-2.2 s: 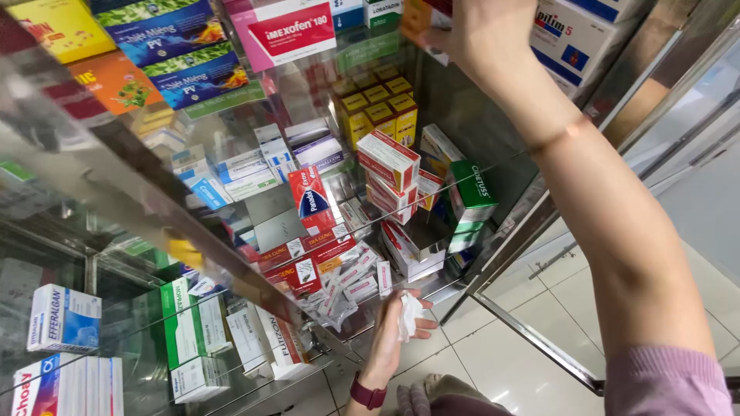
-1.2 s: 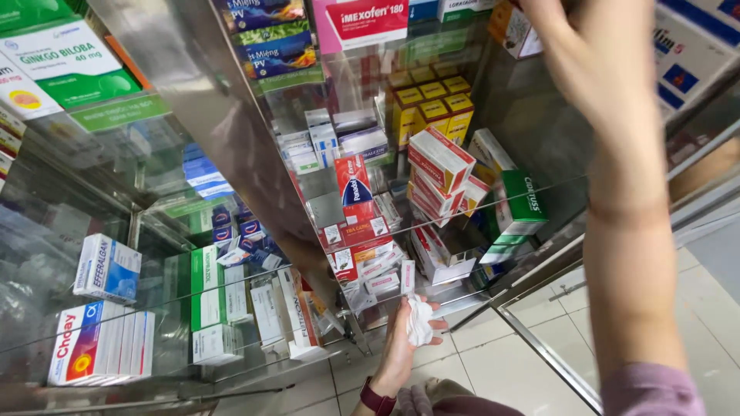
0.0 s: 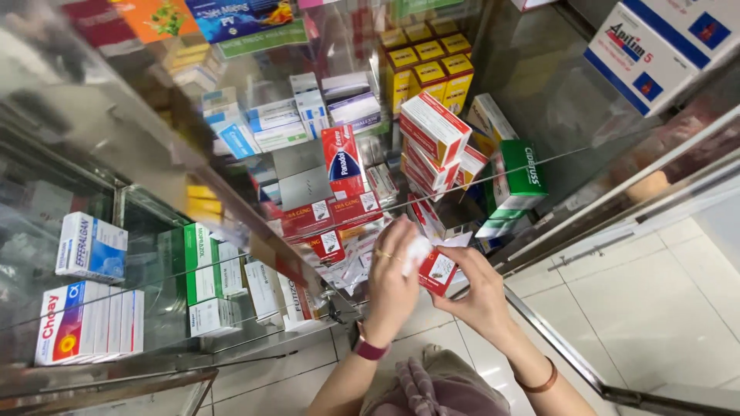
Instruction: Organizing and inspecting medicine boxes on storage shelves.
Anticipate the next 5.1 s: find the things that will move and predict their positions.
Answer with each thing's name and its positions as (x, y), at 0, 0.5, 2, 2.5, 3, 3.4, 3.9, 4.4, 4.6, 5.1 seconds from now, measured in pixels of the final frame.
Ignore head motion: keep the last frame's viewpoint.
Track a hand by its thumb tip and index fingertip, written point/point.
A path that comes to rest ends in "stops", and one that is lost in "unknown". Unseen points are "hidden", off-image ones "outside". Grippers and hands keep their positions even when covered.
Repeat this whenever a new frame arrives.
white wiping cloth: (415, 251) (407, 240) (413, 280) (409, 282) (410, 286) (411, 291) (385, 270) (404, 291) stops
red and orange ginger tea box: (432, 268) (438, 249) (515, 3) (525, 5) (539, 11) stops
red and orange ginger tea box: (356, 208) (356, 208) (356, 208) (356, 208) (356, 208) (356, 208) (383, 222) (425, 254) (432, 268) (438, 258)
left hand: (418, 258)/(419, 228) (410, 253)/(402, 230) (412, 267)/(422, 256) (407, 271)/(417, 261) (410, 274)/(419, 266) (409, 277)/(415, 268) (390, 276)/(385, 255) (392, 232)/(404, 220) (398, 246)/(417, 237) (403, 245)/(422, 237)
right hand: (434, 291)/(443, 248) (444, 268)/(454, 244) (518, 47)/outside outside outside (396, 257)/(380, 226) (395, 239)/(399, 206) (433, 281)/(434, 235) (451, 288)/(434, 242) (457, 274)/(436, 236)

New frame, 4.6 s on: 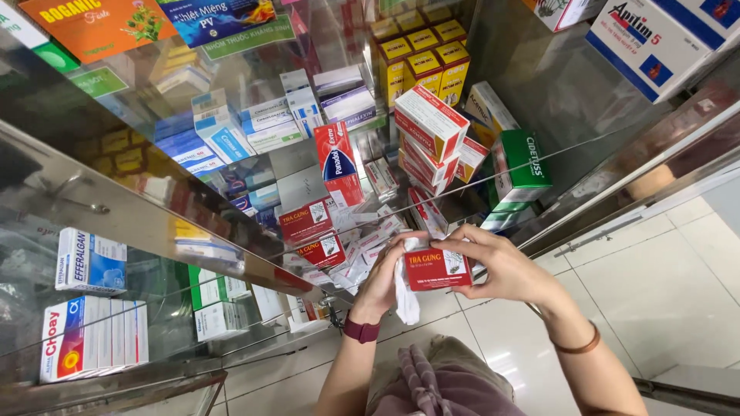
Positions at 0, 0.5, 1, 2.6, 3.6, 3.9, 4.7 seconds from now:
white wiping cloth: (406, 291) (405, 290) (396, 269) (400, 265) (405, 269) (422, 290) (410, 297)
red and orange ginger tea box: (437, 268) (442, 257) (421, 262) outside hidden hidden hidden
red and orange ginger tea box: (320, 251) (320, 251) (320, 251) (320, 251) (320, 251) (320, 251) (388, 238)
left hand: (401, 245)/(421, 235) (407, 243)/(426, 234) (366, 253)/(371, 231) (393, 253)/(387, 231) (395, 253)/(389, 233) (415, 274)/(406, 254) (411, 297)/(400, 283)
right hand: (457, 289)/(438, 242) (463, 273)/(440, 235) (441, 267)/(430, 246) outside unknown

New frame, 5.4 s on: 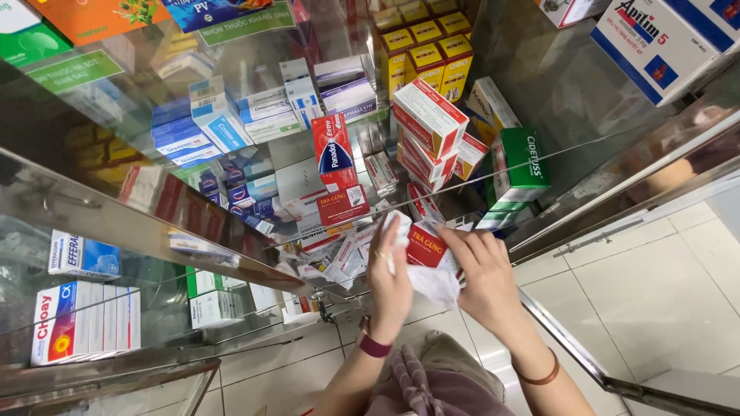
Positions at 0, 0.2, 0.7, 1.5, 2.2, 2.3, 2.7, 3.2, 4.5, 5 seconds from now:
white wiping cloth: (423, 273) (453, 284) (399, 291) (376, 283) (399, 294) (393, 289) (390, 273) (392, 273) (367, 237) (398, 276)
red and orange ginger tea box: (428, 248) (414, 238) (451, 246) (413, 271) (465, 308) (481, 301) outside outside outside outside
red and orange ginger tea box: (343, 205) (343, 205) (343, 205) (343, 205) (343, 205) (343, 205) (343, 205) (343, 205) (403, 239) (418, 253)
left hand: (406, 248)/(407, 222) (441, 269)/(443, 239) (395, 241)/(421, 227) (396, 257)/(411, 243) (396, 275)/(408, 271) (388, 267)/(400, 264) (376, 256)/(395, 252) (381, 256)/(396, 252) (374, 244)/(366, 218) (377, 237)/(388, 220)
right hand: (443, 283)/(443, 226) (441, 266)/(451, 225) (468, 258)/(460, 217) (434, 293)/(431, 247) (495, 324)/(468, 269) (517, 311)/(513, 237) outside outside (408, 266)/(408, 237) (416, 275)/(416, 227)

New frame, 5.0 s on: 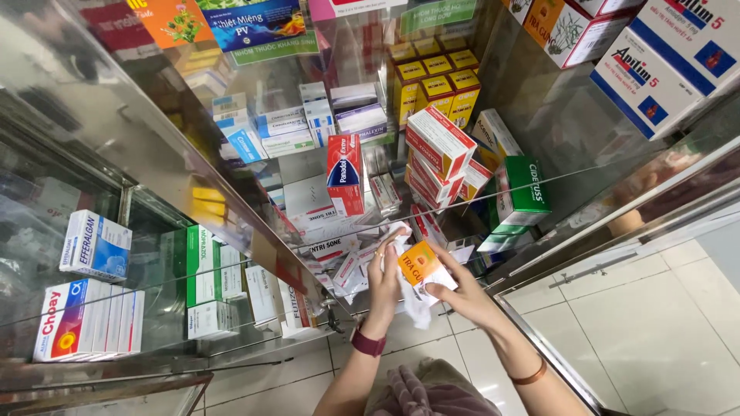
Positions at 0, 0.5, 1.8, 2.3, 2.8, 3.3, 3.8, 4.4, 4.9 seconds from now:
white wiping cloth: (412, 289) (435, 272) (408, 285) (404, 286) (406, 284) (413, 286) (415, 241) (414, 246) (409, 246)
red and orange ginger tea box: (427, 272) (439, 255) (551, 139) hidden hidden hidden hidden hidden hidden
red Panadol Extra box: (345, 173) (345, 173) (345, 173) (345, 173) (345, 173) (345, 173) (345, 173) (345, 178) (220, 245)
left hand: (393, 250)/(403, 234) (436, 276)/(438, 251) (390, 258)/(392, 250) (393, 264)/(394, 253) (394, 261)/(395, 248) (393, 265)/(416, 259) (243, 302)/(257, 289) (350, 181)/(323, 155) (213, 266)/(186, 232)
right hand: (428, 289)/(429, 243) (457, 260)/(445, 234) (588, 97)/(589, 61) unknown

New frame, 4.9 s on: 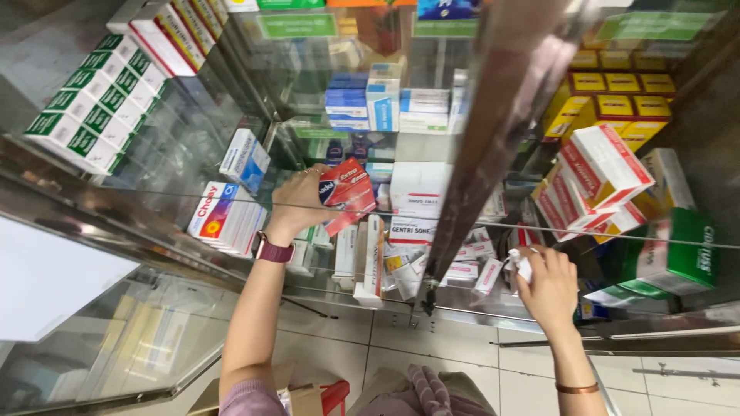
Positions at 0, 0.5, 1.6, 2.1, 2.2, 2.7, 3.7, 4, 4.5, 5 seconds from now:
white wiping cloth: (520, 266) (521, 265) (516, 271) (514, 245) (539, 246) (609, 233) (569, 306) (558, 304) (548, 323) (589, 333)
red Panadol Extra box: (346, 193) (317, 143) (293, 108) stops
white and red Pharmox boxes: (605, 165) (605, 165) (605, 165) (605, 165) (605, 165) (588, 188) (538, 268) (523, 260) (530, 269) (554, 287)
white and purple Cephalexin box: (507, 125) (507, 125) (507, 125) (507, 125) (507, 125) (507, 125) (518, 142) (424, 179) (391, 189) (391, 189)
left hand: (339, 209)/(327, 171) (297, 142)/(291, 123) (310, 105)/(304, 91) (411, 212)/(410, 192) (400, 217)/(402, 201) (387, 222)/(385, 218) (510, 160)/(516, 129) (428, 197)/(429, 161) (523, 374)/(509, 339) (524, 286)/(509, 263)
right hand: (518, 276)/(521, 250) (515, 272)/(520, 250) (509, 271)/(521, 257) (495, 230)/(503, 234) (523, 223)/(546, 229) (578, 217)/(630, 200) (550, 286)/(569, 270) (556, 275)/(541, 273) (562, 296)/(539, 289) (570, 321)/(593, 290)

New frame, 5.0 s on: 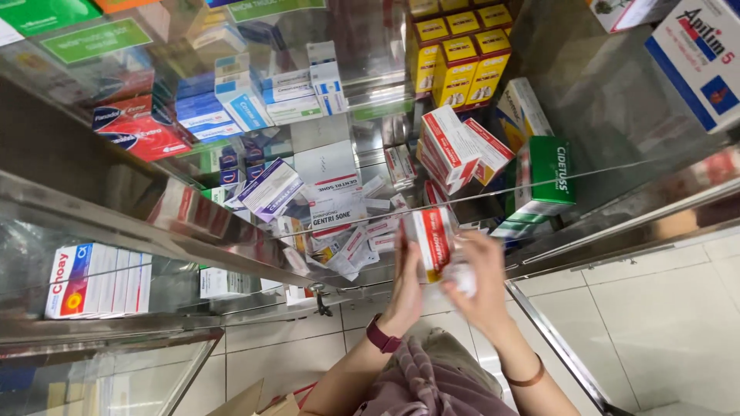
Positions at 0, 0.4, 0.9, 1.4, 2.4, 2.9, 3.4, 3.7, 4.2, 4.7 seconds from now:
white wiping cloth: (460, 277) (453, 238) (466, 248) (493, 253) (482, 233) (487, 235) (485, 233) (483, 236) (489, 227) (459, 223)
white and red Pharmox boxes: (432, 240) (443, 275) (427, 262) (453, 270) (389, 136) (391, 76) (393, 75) (385, 74) stops
white and red Pharmox boxes: (450, 142) (450, 142) (450, 142) (450, 142) (450, 142) (450, 142) (450, 142) (450, 142) (440, 159) (422, 215)
left hand: (410, 247)/(401, 226) (438, 288)/(426, 245) (404, 263)/(448, 259) (432, 265)/(459, 265) (400, 135)/(365, 125) (389, 93)/(394, 74) (393, 85)/(398, 67) (437, 99)/(420, 79) (471, 190)/(420, 132) (454, 249)/(401, 193)
right hand: (441, 273)/(457, 235) (438, 230)/(442, 205) (469, 231)/(446, 227) (491, 230)/(474, 201) (474, 223)/(475, 216) (474, 229)/(478, 219) (472, 227)/(476, 217) (470, 228)/(477, 217) (479, 232)/(491, 218) (452, 225)/(465, 203)

